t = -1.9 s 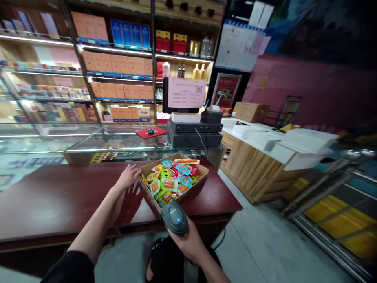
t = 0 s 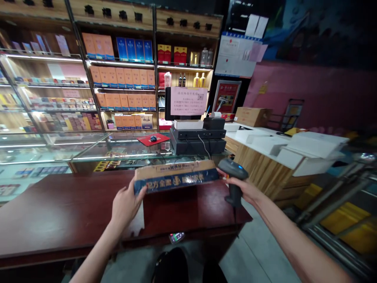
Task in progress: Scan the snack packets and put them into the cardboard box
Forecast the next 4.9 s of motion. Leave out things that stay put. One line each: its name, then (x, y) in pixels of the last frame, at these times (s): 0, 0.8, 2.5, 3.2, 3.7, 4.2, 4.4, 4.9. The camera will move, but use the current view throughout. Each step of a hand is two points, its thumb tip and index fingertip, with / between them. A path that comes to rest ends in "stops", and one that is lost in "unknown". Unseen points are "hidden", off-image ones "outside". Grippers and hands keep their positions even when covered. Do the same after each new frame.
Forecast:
shallow cardboard box: (177, 176) (178, 163) hidden (85, 209) (84, 206) stops
gray handheld barcode scanner: (233, 169) (209, 158) (183, 200) (207, 216) (200, 211) (195, 203) (187, 198) (183, 173)
lime green snack packet with black lettering: hidden hidden (158, 201) (158, 201) (158, 201) (162, 197) (160, 196) (163, 179)
left hand: (143, 188)/(136, 178) (154, 166)/(149, 170) unknown
right hand: (223, 175)/(219, 170) (206, 166)/(206, 165) (176, 211)/(169, 203) (199, 224)/(197, 222) (193, 220)/(192, 221) (191, 209)/(193, 205) (185, 203)/(186, 200) (181, 177)/(181, 180)

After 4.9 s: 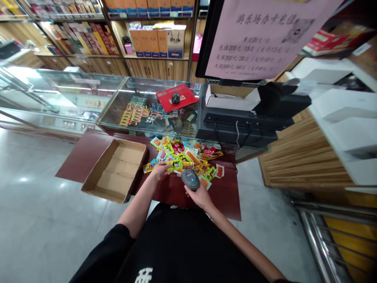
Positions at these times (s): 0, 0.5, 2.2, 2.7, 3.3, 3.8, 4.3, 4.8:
gray handheld barcode scanner: (190, 178) (182, 166) hidden (200, 166) (184, 161) (165, 151) (148, 147) (184, 150)
lime green snack packet with black lettering: (173, 166) (170, 160) (121, 164) stops
pale green packet with orange snack: hidden hidden hidden (178, 150) (176, 149) (150, 147) (135, 164) (135, 164)
left hand: (173, 165)/(170, 164) (172, 156)/(167, 156) (183, 154)/(181, 150) (182, 151)/(178, 152) (173, 148)/(171, 146) (139, 147)/(138, 146) (113, 149)/(115, 150) (171, 149)/(170, 149)
right hand: (186, 186)/(186, 184) (178, 173)/(179, 172) unknown

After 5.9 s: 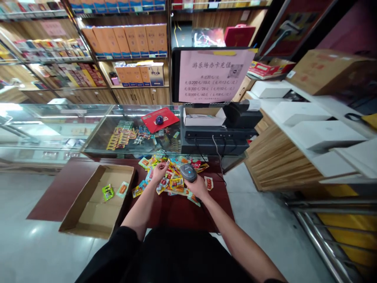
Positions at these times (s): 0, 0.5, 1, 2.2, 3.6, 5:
gray handheld barcode scanner: (188, 172) (164, 172) (150, 171) (132, 174) (178, 184) (173, 175)
long yellow snack packet: (164, 166) (153, 163) (144, 165) hidden (123, 180) (123, 180)
white packet with red sausages: hidden hidden hidden hidden (159, 172) (103, 200)
left hand: (168, 165)/(166, 168) (153, 166)/(150, 167) (142, 170)/(142, 166) (116, 173)/(119, 170) (162, 174)/(159, 175) (140, 179)/(138, 176)
right hand: (186, 180)/(186, 178) (163, 181)/(163, 177) (148, 180)/(150, 176) (130, 182)/(131, 180) (176, 193)/(176, 189) (167, 183)/(169, 183)

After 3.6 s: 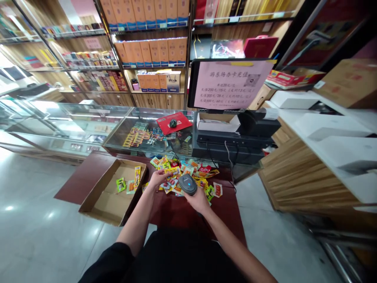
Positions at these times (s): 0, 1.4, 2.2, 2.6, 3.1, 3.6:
gray handheld barcode scanner: (187, 184) (184, 174) (194, 178) (186, 178) (180, 180) (181, 181)
white packet with red sausages: (170, 171) (117, 191) stops
left hand: (173, 172)/(170, 173) (152, 175)/(151, 172) (170, 181)/(172, 176) (170, 173)/(170, 174) (169, 174)/(166, 174) (169, 174)/(166, 174)
right hand: (185, 192)/(185, 188) (178, 181)/(180, 181) (187, 183)/(188, 183) (182, 185)/(183, 184) (177, 188)/(178, 190) (177, 187)/(178, 188)

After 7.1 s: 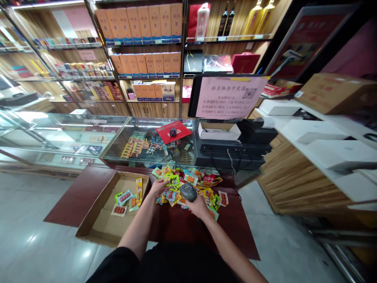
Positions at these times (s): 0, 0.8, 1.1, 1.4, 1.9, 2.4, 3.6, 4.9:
gray handheld barcode scanner: (188, 192) (180, 190) (187, 189) (193, 188) (193, 189) (191, 197) (185, 198) (207, 194)
pale green packet with orange snack: (173, 181) (128, 183) stops
lime green snack packet with black lettering: hidden hidden hidden hidden (173, 183) (178, 190) hidden (127, 193)
left hand: (171, 180)/(168, 181) (148, 181)/(147, 182) (166, 179)/(165, 179) (173, 179)/(166, 174) (174, 184)/(169, 176) (176, 189)/(172, 186) (155, 186)/(153, 185) (182, 188)/(182, 186)
right hand: (185, 200)/(186, 199) (177, 198)/(178, 198) (185, 197)/(187, 195) (192, 195)/(191, 193) (191, 198)/(191, 195) (189, 205)/(189, 206) (183, 207)/(184, 208) (204, 201)/(205, 203)

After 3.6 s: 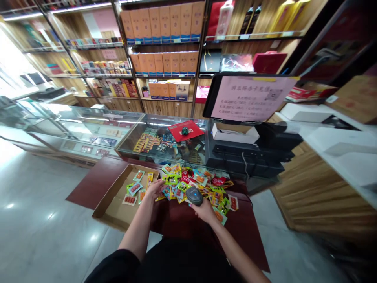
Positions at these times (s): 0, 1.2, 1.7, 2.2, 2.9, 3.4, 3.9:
gray handheld barcode scanner: (194, 196) (217, 195) (216, 195) (204, 195) (198, 196) (193, 191) (202, 191)
green packet with orange snack: hidden hidden hidden (190, 181) (188, 184) (144, 186) (144, 186)
left hand: (165, 181)/(163, 179) (191, 187)/(191, 184) (185, 189)/(188, 186) (189, 180)/(184, 179) (184, 183)/(180, 181) (143, 175)/(141, 176) (164, 175)/(162, 177)
right hand: (191, 204)/(193, 206) (213, 202)/(214, 204) (211, 202)/(211, 203) (201, 203)/(201, 202) (196, 204)/(196, 204) (190, 199)/(192, 202) (199, 199)/(201, 202)

